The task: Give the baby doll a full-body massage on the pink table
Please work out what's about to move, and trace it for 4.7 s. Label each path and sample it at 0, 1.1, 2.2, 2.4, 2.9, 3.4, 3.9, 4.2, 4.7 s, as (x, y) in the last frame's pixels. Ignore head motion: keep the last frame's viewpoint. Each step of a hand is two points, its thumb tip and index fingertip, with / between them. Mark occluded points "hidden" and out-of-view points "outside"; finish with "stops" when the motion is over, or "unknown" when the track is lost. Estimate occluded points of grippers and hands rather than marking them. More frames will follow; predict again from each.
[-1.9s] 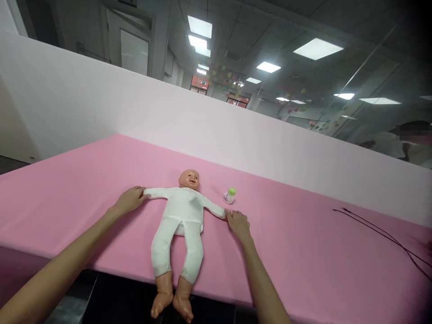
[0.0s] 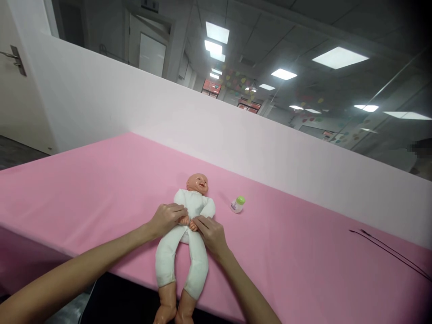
left hand: (184, 215)/(187, 218) (183, 214)/(187, 215) (168, 189)/(164, 190) (162, 187)/(156, 191) (180, 211)/(184, 212) (167, 189)/(162, 190) (175, 198)/(172, 198) (159, 187)/(154, 189) unknown
right hand: (197, 224)/(190, 222) (202, 222)/(198, 220) (229, 211)/(230, 212) (234, 212)/(234, 218) (204, 221)/(202, 219) (226, 213)/(228, 213) (217, 214)/(218, 213) (233, 213)/(235, 218) (205, 223)/(203, 221)

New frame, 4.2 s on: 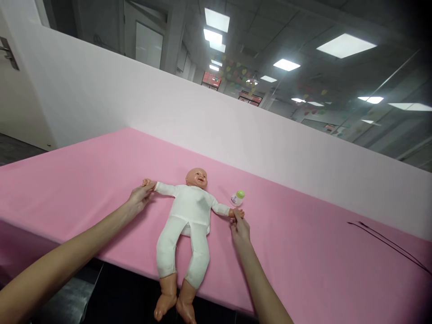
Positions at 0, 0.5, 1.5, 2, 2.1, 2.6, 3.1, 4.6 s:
right hand: (233, 206)/(236, 212) (206, 217)/(204, 215) (241, 200)/(246, 193) (236, 196)/(236, 189) (230, 194)/(230, 185) (209, 192)/(213, 178) (214, 209)/(221, 203) (219, 228)/(214, 223)

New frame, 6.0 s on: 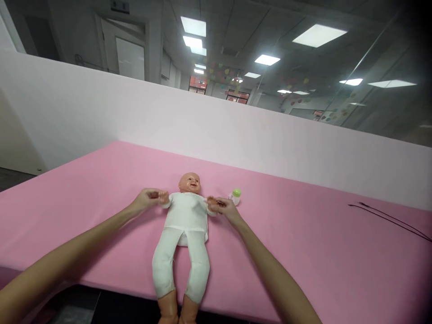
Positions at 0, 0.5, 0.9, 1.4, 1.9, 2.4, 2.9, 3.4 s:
left hand: (166, 198)/(166, 197) (178, 180)/(171, 186) (157, 230)/(162, 226) (179, 184)/(171, 186) (154, 231)/(159, 227) (178, 179)/(170, 185) (155, 231)/(160, 227) (177, 180)/(171, 186)
right hand: (210, 204)/(211, 205) (208, 188)/(208, 194) (213, 236)/(209, 228) (203, 188)/(204, 192) (213, 237)/(209, 229) (202, 185)/(204, 190) (214, 237)/(210, 227) (203, 187)/(204, 192)

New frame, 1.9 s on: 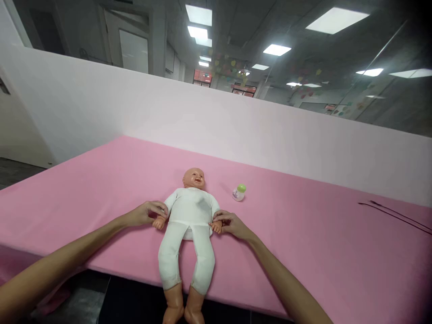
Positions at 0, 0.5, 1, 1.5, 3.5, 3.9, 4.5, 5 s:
left hand: (160, 224)/(165, 220) (183, 174)/(175, 180) (161, 223)/(165, 220) (182, 176)/(177, 181) (206, 186)/(220, 188) (200, 189)/(219, 191) (187, 189)/(210, 194) (197, 207)/(193, 193)
right hand: (218, 231)/(214, 224) (207, 181)/(209, 186) (219, 231)/(214, 222) (208, 182)/(209, 187) (198, 200)/(201, 180) (199, 201)/(202, 181) (209, 196)/(210, 188) (194, 206)/(194, 194)

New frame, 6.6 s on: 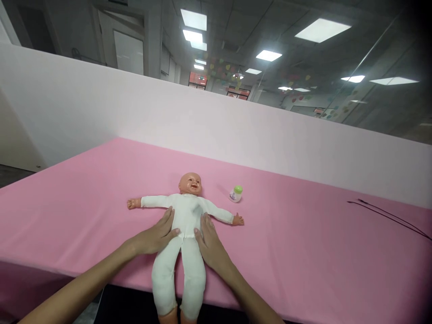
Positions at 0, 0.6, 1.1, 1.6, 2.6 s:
left hand: (176, 229)/(175, 209) (184, 205)/(180, 193) unknown
right hand: (195, 229)/(202, 214) (201, 206)/(204, 199) (235, 217)/(237, 224) (237, 201)/(234, 204) (223, 195)/(222, 201)

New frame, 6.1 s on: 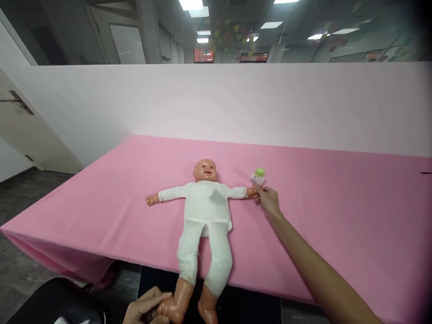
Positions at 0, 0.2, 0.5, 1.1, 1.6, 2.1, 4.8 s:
right hand: (253, 180)/(256, 192) (236, 180)/(239, 185) (218, 194)/(224, 200) (241, 178)/(244, 186) (236, 181)/(240, 189) (226, 188)/(230, 194) (252, 232)/(249, 234)

